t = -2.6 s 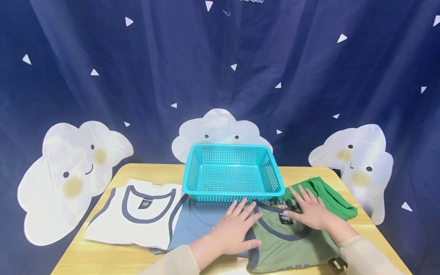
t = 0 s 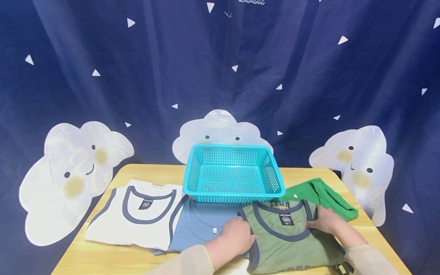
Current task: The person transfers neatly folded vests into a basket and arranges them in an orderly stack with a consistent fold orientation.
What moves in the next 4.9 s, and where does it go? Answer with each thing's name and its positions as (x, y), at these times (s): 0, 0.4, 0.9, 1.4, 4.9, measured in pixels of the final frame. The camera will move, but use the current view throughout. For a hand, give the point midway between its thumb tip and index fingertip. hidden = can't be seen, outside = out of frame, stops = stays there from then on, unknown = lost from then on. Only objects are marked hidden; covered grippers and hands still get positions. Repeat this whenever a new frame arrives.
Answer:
olive green vest with navy trim: (289, 238) (289, 238) (290, 237) (290, 237) (294, 214)
left hand: (250, 236) (251, 232) (257, 237) (261, 232) (259, 208)

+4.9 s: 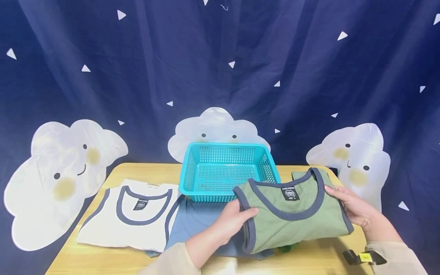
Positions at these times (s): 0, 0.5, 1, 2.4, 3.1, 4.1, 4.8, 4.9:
olive green vest with navy trim: (293, 215) (285, 206) (276, 198) (245, 176) (237, 169) (232, 173) stops
left hand: (257, 208) (248, 196) (237, 184) (211, 164) (206, 158) (200, 158) (201, 163) (200, 163)

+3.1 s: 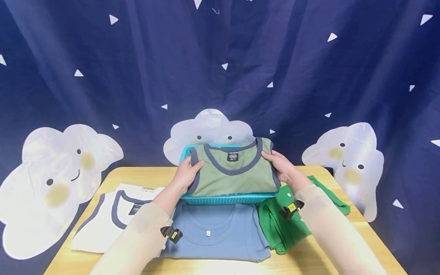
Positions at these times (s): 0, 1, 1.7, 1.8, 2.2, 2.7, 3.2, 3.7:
olive green vest with navy trim: (233, 170) (228, 174) (226, 177) stops
left hand: (201, 160) (196, 161) (197, 165) (196, 166) (195, 168) (195, 170) stops
right hand: (260, 153) (250, 158) (248, 163) (248, 163) (249, 164) (249, 167) stops

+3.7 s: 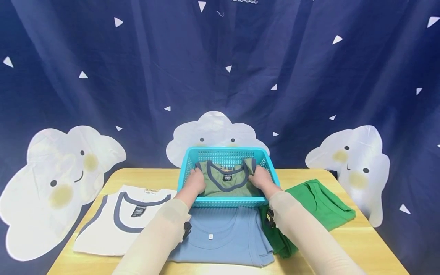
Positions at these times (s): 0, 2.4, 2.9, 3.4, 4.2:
right hand: (252, 172) (243, 186) (244, 186) unknown

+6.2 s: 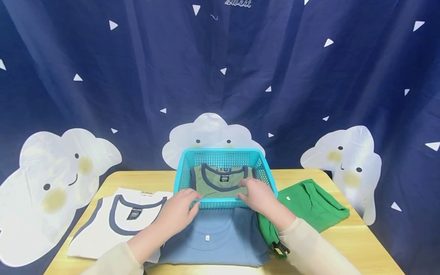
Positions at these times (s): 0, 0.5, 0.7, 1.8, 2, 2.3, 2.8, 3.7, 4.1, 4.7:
left hand: (199, 202) (192, 209) (190, 210) (169, 217) (165, 216) (159, 215) (148, 212) (131, 215) (128, 216) (126, 218)
right hand: (236, 193) (230, 199) (226, 202) (194, 225) (189, 228) (183, 232) (175, 235) (157, 241) (153, 250) (153, 252)

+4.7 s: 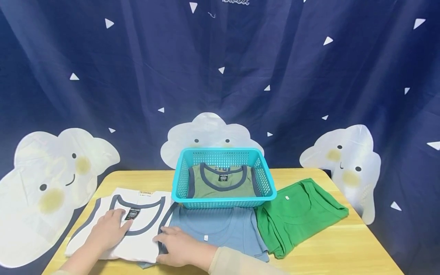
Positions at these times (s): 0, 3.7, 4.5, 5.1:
right hand: (151, 252) (144, 228) (141, 223) (137, 215)

